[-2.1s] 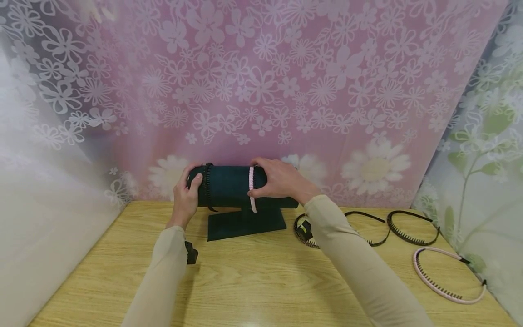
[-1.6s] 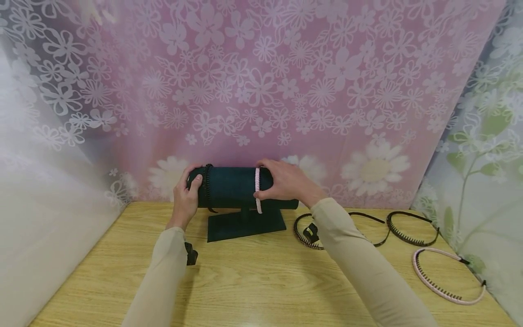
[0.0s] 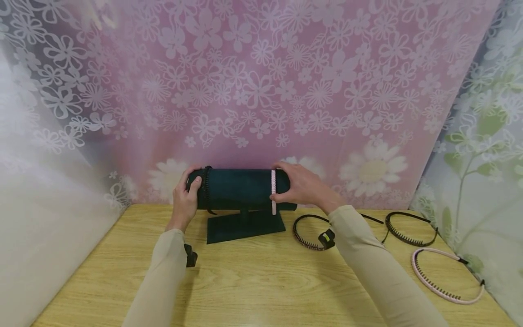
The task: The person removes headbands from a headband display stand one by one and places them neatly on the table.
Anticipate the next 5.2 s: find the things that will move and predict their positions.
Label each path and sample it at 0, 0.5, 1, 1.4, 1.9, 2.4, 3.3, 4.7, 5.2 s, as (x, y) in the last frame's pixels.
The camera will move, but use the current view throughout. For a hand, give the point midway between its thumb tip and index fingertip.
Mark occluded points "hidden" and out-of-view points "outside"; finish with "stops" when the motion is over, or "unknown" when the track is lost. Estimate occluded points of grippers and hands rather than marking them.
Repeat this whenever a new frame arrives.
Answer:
pink toothed headband: (274, 191) (278, 191) (282, 191) (283, 191) (286, 191) (289, 190) (291, 190) (293, 187) (296, 187)
right hand: (276, 182) (280, 182) (284, 183) (285, 182) (287, 183) (290, 183) (293, 182) (299, 190) (303, 196)

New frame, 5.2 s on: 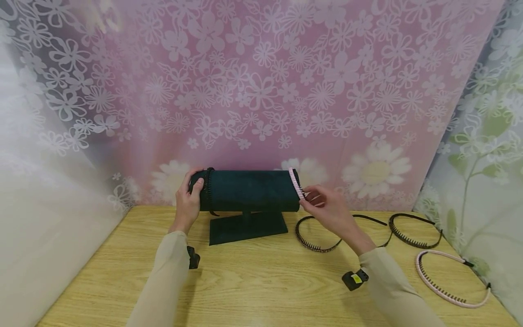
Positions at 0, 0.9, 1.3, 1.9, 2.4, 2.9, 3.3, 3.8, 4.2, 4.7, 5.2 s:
pink toothed headband: (298, 189) (322, 199) (332, 210) (342, 229) (353, 245) (362, 258) (369, 269) (373, 271) (378, 271) stops
right hand: (306, 198) (323, 215) (333, 229) (345, 247) (356, 261) (364, 276) (369, 288) (374, 293) (379, 294) (382, 292) (380, 271)

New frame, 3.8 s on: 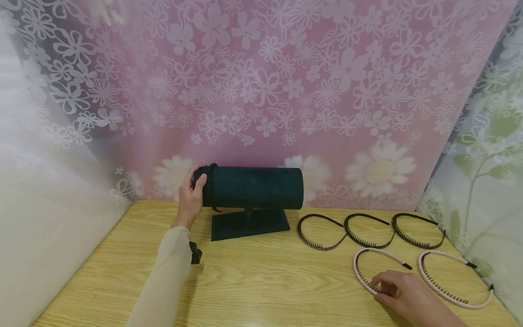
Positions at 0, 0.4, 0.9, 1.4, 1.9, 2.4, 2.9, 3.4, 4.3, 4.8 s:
right hand: (376, 292) (381, 293) (384, 291) (382, 271) (369, 252) (353, 230) (338, 216) (324, 206) (300, 188) (283, 181)

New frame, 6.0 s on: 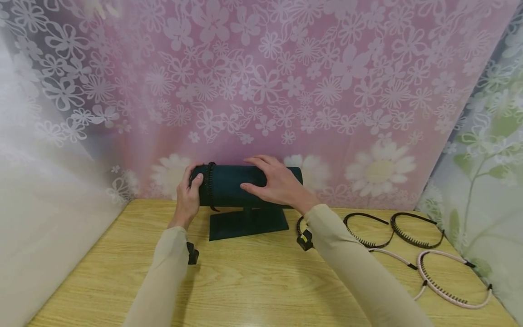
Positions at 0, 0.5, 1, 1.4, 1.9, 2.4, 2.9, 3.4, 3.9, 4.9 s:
black toothed headband: (211, 184) (211, 184) (211, 184) (211, 184) (209, 184) (209, 184) (215, 184) (216, 184) (221, 184) (238, 185)
right hand: (249, 173) (236, 174) (224, 175) (219, 176) (216, 175) (215, 177) (220, 177) (219, 178) (224, 178) (241, 178)

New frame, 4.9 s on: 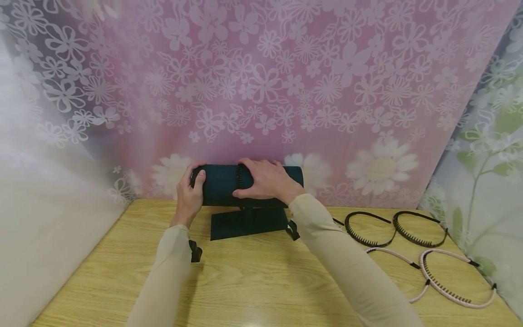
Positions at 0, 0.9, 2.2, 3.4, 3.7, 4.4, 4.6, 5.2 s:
black toothed headband: (239, 184) (251, 185) (266, 185) (276, 185) (277, 186) (278, 186) (278, 186) (283, 186)
right hand: (242, 178) (254, 178) (269, 178) (278, 179) (279, 179) unknown

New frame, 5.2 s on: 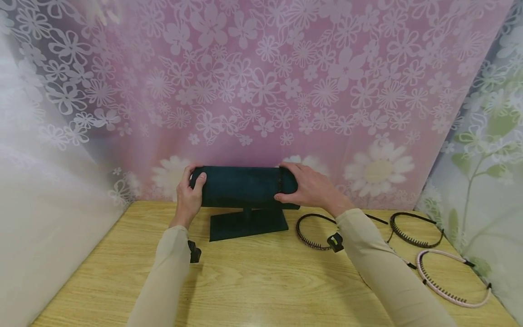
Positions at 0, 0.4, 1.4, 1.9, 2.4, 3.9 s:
black toothed headband: (281, 187) (284, 188) (292, 188) (294, 188) stops
right hand: (283, 181) (286, 181) (294, 182) (296, 181) (297, 182) (304, 191)

